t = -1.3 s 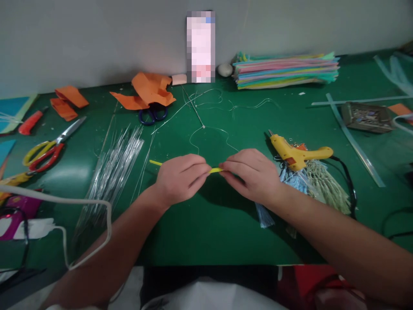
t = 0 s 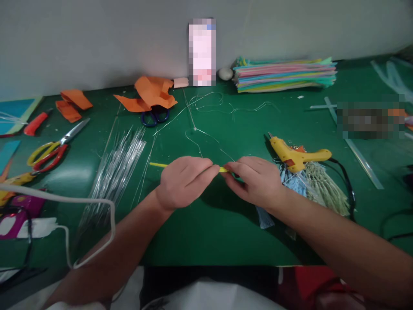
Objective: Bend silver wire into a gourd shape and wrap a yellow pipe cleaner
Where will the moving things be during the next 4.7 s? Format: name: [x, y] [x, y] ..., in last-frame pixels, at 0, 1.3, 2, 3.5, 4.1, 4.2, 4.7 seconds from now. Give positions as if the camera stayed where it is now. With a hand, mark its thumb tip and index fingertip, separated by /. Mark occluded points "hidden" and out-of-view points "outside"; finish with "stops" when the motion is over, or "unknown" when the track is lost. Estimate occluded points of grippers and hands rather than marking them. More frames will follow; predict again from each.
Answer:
gourd-shaped silver wire frame: [200, 133] [210, 146] [194, 166] [193, 179] [193, 179] [193, 179] [179, 144]
yellow pipe cleaner: [222, 170] [291, 128] [240, 143] [229, 152] [229, 150] [229, 151] [230, 161]
left hand: [211, 173]/[221, 169] [197, 107]/[198, 111] [155, 123]/[155, 130] [226, 151]/[229, 151] [231, 152]/[230, 155] [230, 153]/[229, 156] [230, 157]/[229, 161]
right hand: [225, 171]/[226, 171] [283, 135]/[285, 149] [237, 152]/[243, 161] [223, 162]/[232, 170] [228, 155]/[232, 163] [228, 155]/[232, 163] [232, 152]/[235, 160]

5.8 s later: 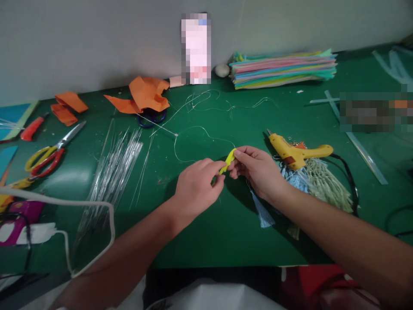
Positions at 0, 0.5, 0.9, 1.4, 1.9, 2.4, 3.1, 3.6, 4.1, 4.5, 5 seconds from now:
gourd-shaped silver wire frame: [197, 127] [197, 128] [197, 129] [198, 128] [199, 124] [200, 124] [201, 133] [202, 135] [202, 135] [197, 137] [200, 132]
yellow pipe cleaner: [228, 161] [229, 161] [229, 162] [229, 161] [228, 161] [227, 160] [224, 164] [222, 165] [219, 172] [221, 166] [220, 164]
left hand: [220, 176]/[226, 169] [220, 173]/[227, 168] [221, 177]/[230, 167] [219, 176]/[229, 166] [220, 175]/[222, 168] [217, 171]/[216, 171] [214, 173]/[213, 174] [213, 172]/[212, 173] [216, 174]/[215, 176] [212, 169]/[215, 170] [213, 173]/[220, 172]
right hand: [231, 151]/[233, 157] [233, 151]/[233, 157] [233, 151]/[233, 157] [233, 150]/[233, 157] [234, 151]/[235, 160] [233, 152]/[236, 163] [233, 163]/[225, 156] [230, 165]/[226, 161] [225, 172]/[219, 170] [228, 168]/[221, 166] [229, 167]/[223, 163]

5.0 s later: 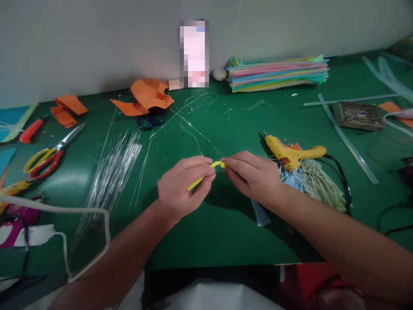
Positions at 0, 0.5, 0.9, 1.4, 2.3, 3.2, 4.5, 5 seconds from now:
gourd-shaped silver wire frame: [197, 134] [199, 138] [198, 135] [192, 145] [193, 131] [216, 125] [219, 115] [222, 114]
yellow pipe cleaner: [217, 164] [219, 166] [219, 167] [223, 167] [231, 160] [229, 160] [228, 162] [227, 162]
left hand: [210, 173]/[217, 172] [210, 172]/[217, 168] [213, 179]/[219, 178] [216, 182]/[225, 179] [222, 174]/[231, 163] [218, 168]/[219, 166] [217, 165]/[217, 169] [217, 164]/[218, 168]
right hand: [226, 168]/[220, 163] [227, 166]/[222, 163] [227, 167]/[222, 163] [230, 165]/[224, 163] [225, 163]/[225, 161] [229, 159]/[224, 157] [237, 152]/[228, 155] [235, 153]/[227, 156]

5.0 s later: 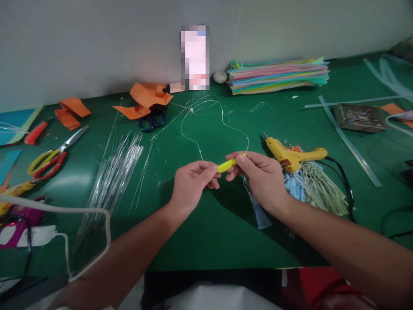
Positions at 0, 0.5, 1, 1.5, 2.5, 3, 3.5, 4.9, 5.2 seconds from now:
gourd-shaped silver wire frame: [222, 117] [220, 118] [219, 116] [216, 115] [210, 126] [191, 153] [170, 171] [174, 168] [174, 168]
yellow pipe cleaner: [227, 164] [226, 167] [226, 163] [233, 164] [272, 140] [227, 173] [228, 170] [229, 174] [230, 173]
left hand: [217, 166]/[219, 171] [220, 168]/[218, 175] [219, 168]/[218, 172] [177, 133]/[196, 137] [139, 60]/[142, 67] [142, 155]/[141, 162] [227, 181]/[229, 154] [228, 173]/[231, 160] [230, 176]/[232, 159]
right hand: [235, 155]/[227, 158] [231, 158]/[224, 160] [229, 159]/[229, 163] [239, 153]/[237, 159] [274, 125]/[273, 135] [224, 161]/[233, 171] [228, 163]/[225, 156] [236, 170]/[228, 166] [237, 170]/[229, 166]

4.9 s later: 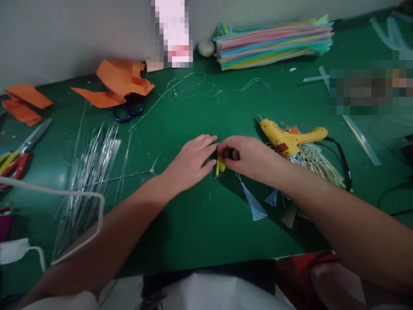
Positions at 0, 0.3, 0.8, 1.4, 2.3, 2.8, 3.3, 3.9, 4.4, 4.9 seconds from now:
yellow hot glue gun: [288, 139] [288, 139] [288, 139] [288, 139] [288, 139] [288, 139] [288, 139] [307, 159] [401, 150] [316, 164]
left hand: [219, 164]/[222, 148] [220, 167]/[222, 148] [219, 167]/[223, 149] [221, 167]/[222, 149] [220, 165]/[222, 149] [223, 166]/[221, 146] [221, 165]/[222, 146] [215, 164]/[224, 159] [218, 165]/[222, 159] [218, 165]/[223, 163]

